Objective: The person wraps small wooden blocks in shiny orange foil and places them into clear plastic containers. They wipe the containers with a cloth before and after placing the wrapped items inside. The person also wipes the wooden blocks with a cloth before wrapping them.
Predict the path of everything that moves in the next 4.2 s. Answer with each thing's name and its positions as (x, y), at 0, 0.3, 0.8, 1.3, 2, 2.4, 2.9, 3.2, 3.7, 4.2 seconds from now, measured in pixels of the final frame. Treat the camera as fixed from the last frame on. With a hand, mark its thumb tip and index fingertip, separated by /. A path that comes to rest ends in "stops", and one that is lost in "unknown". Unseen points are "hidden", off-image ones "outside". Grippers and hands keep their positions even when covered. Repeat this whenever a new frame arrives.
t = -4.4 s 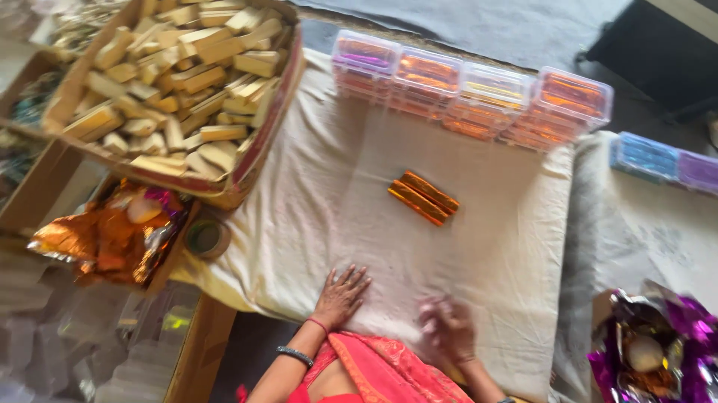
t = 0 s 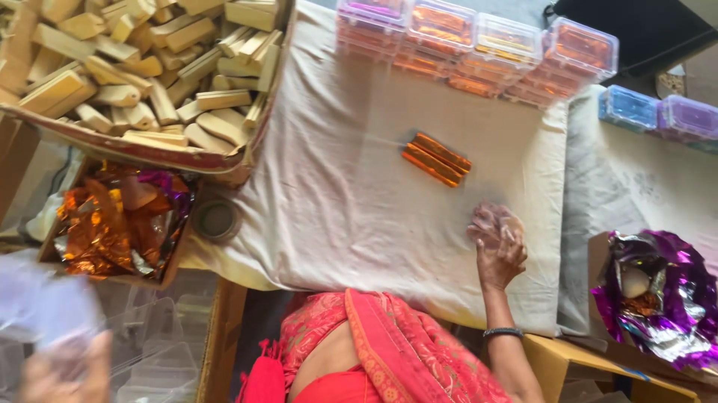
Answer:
clear plastic hinged container: hidden (345, 210) (375, 209) (363, 210) (394, 208) (392, 217) (392, 220) (399, 228) (371, 206) (383, 207)
pink wiping cloth: (491, 226) (489, 225) (470, 218) (400, 197) (443, 211) (394, 217) (388, 241) (470, 221) (412, 228) (367, 214)
right hand: (479, 243)/(502, 227) (480, 230)/(512, 216) (472, 230)/(475, 222) (395, 211)/(406, 188) (441, 224)/(442, 213) (393, 229)/(401, 215) (395, 247)/(398, 234) (465, 227)/(467, 228) (418, 238)/(418, 230) (371, 222)/(368, 214)

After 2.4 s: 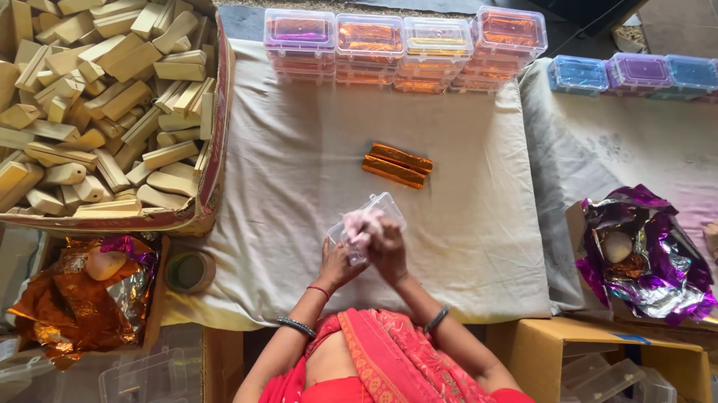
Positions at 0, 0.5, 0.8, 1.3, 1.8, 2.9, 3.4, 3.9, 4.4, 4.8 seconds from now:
clear plastic hinged container: (366, 226) (367, 229) (376, 235) (345, 219) (355, 218) (349, 211) (347, 212) (335, 202) (333, 194) (345, 196)
pink wiping cloth: (361, 226) (363, 250) (441, 213) (386, 232) (338, 229) (356, 238) (356, 235) (342, 230) (325, 236) (351, 224)
left hand: (367, 263)/(368, 244) (368, 263)/(362, 239) (354, 262)/(355, 246) (304, 228)/(304, 221) (328, 222)/(333, 216) (318, 198)/(322, 190) (304, 209)/(313, 204) (320, 217)/(333, 212) (313, 205)/(327, 197) (330, 199)/(338, 198)
right hand: (364, 239)/(368, 223) (370, 254)/(371, 241) (437, 220)/(440, 220) (394, 241)/(392, 232) (344, 236)/(338, 228) (363, 255)/(353, 239) (355, 255)/(351, 244) (336, 239)/(336, 226) (329, 245)/(327, 229) (349, 227)/(351, 211)

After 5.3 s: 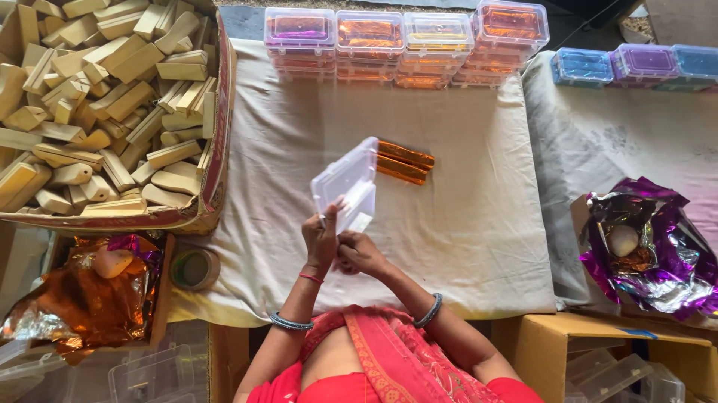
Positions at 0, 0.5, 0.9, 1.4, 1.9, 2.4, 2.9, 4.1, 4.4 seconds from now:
clear plastic hinged container: (348, 190) (341, 183) (366, 197) (352, 191) (340, 197) (344, 186) (365, 190) (311, 198) (344, 204)
pink wiping cloth: (346, 263) (341, 224) (361, 228) (349, 261) (367, 213) (344, 229) (363, 226) (356, 259) (412, 202)
left hand: (338, 207)/(344, 202) (322, 201)/(337, 193) (352, 206)/(357, 203) (339, 200)/(345, 199) (322, 202)/(338, 200) (328, 193)/(341, 196) (352, 202)/(357, 198) (284, 210)/(302, 201) (309, 204)/(328, 201)
right hand: (345, 243)/(344, 244) (344, 228)/(342, 210) (364, 235)/(356, 224) (350, 255)/(348, 245) (367, 204)/(373, 203) (348, 225)/(342, 217) (360, 223)/(360, 212) (371, 265)/(362, 249) (412, 205)/(416, 196)

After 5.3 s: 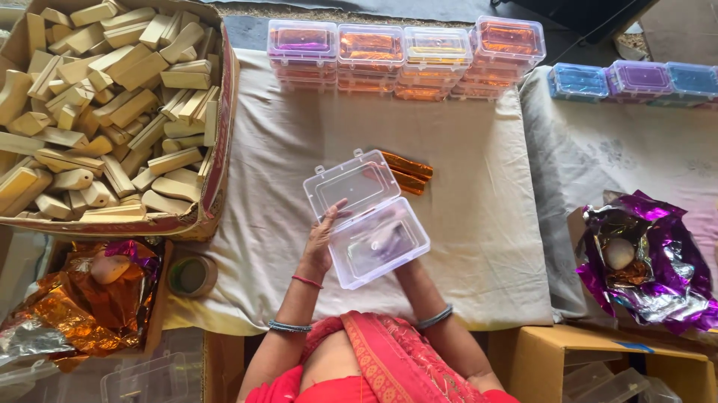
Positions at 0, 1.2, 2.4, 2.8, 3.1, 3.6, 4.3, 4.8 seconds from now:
clear plastic hinged container: (366, 219) (340, 205) (357, 222) (365, 224) (360, 224) (366, 220) (373, 241) (375, 241)
pink wiping cloth: (387, 242) (344, 239) (420, 218) (345, 203) (358, 196) (383, 197) (430, 232) (352, 238)
left hand: (331, 208)/(345, 201) (329, 226)/(343, 218) (329, 206)/(333, 208) (333, 211)/(348, 210) (330, 208)/(350, 203) (350, 204)/(359, 207) (353, 266)/(346, 226) (346, 254)/(338, 227)
right hand: (408, 200)/(397, 198) (344, 257)/(340, 249) (433, 220)/(433, 210) (344, 217)/(342, 205) (353, 207)/(354, 196) (383, 203)/(384, 188) (439, 233)/(433, 232) (357, 252)/(352, 234)

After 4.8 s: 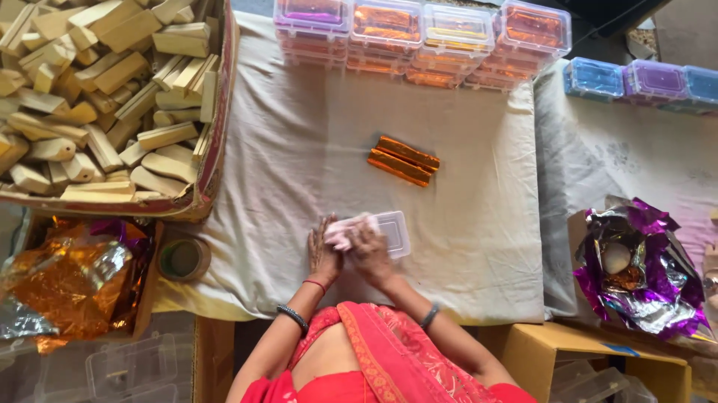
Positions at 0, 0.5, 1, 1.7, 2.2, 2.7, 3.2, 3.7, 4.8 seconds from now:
clear plastic hinged container: (372, 235) (367, 219) (374, 219) (368, 219) (371, 219) (354, 205) stops
pink wiping cloth: (349, 231) (396, 211) (338, 211) (374, 217) (464, 230) stops
orange foil-wrapped block: (399, 169) (399, 169) (399, 169) (399, 169) (399, 169) (399, 169) (390, 162) (388, 165) (346, 215)
left hand: (340, 244)/(334, 216) (336, 216)/(334, 196) (335, 218)/(335, 197) (333, 216)/(333, 195) (334, 214)/(332, 195) (336, 230)/(330, 204) (331, 231)/(325, 202) (329, 232)/(325, 202) (336, 239)/(321, 198)
right hand: (353, 245)/(349, 226) (396, 223)/(397, 205) (343, 231)/(336, 216) (383, 236)/(376, 227) (410, 241)/(422, 211) (381, 169)/(381, 171) (405, 170)/(407, 162) (401, 180)/(405, 165) (365, 219)/(363, 213)

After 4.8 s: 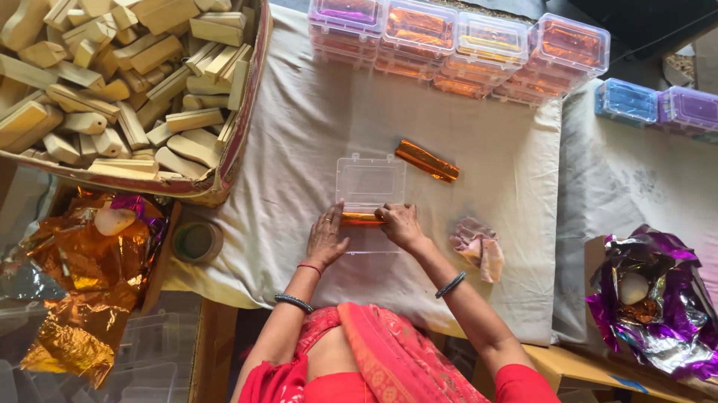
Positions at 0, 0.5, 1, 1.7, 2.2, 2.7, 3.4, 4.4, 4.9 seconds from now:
clear plastic hinged container: (370, 206) (367, 205) (365, 207) (365, 205) (363, 201) (367, 196) (379, 181) (383, 184) (384, 186)
orange foil-wrapped block: (363, 218) (367, 216) (370, 212) (373, 209) (379, 190) stops
orange foil-wrapped block: (427, 160) (427, 160) (427, 160) (427, 160) (417, 156) (411, 161) (373, 207) (381, 212) (381, 213)
left hand: (350, 241)/(339, 199) (348, 230)/(347, 204) (341, 223)/(344, 209) (342, 220)/(343, 214) (337, 224)/(330, 225) (338, 217)/(333, 223) (334, 198)/(332, 200) (355, 220)/(352, 205) (352, 209)/(355, 207)
right hand: (381, 223)/(379, 218) (389, 220)/(388, 206) (397, 218)/(394, 208) (396, 215)/(396, 207) (435, 164)/(437, 156) (423, 171)/(430, 160) (388, 219)/(389, 210) (409, 222)/(412, 209) (407, 222)/(407, 217)

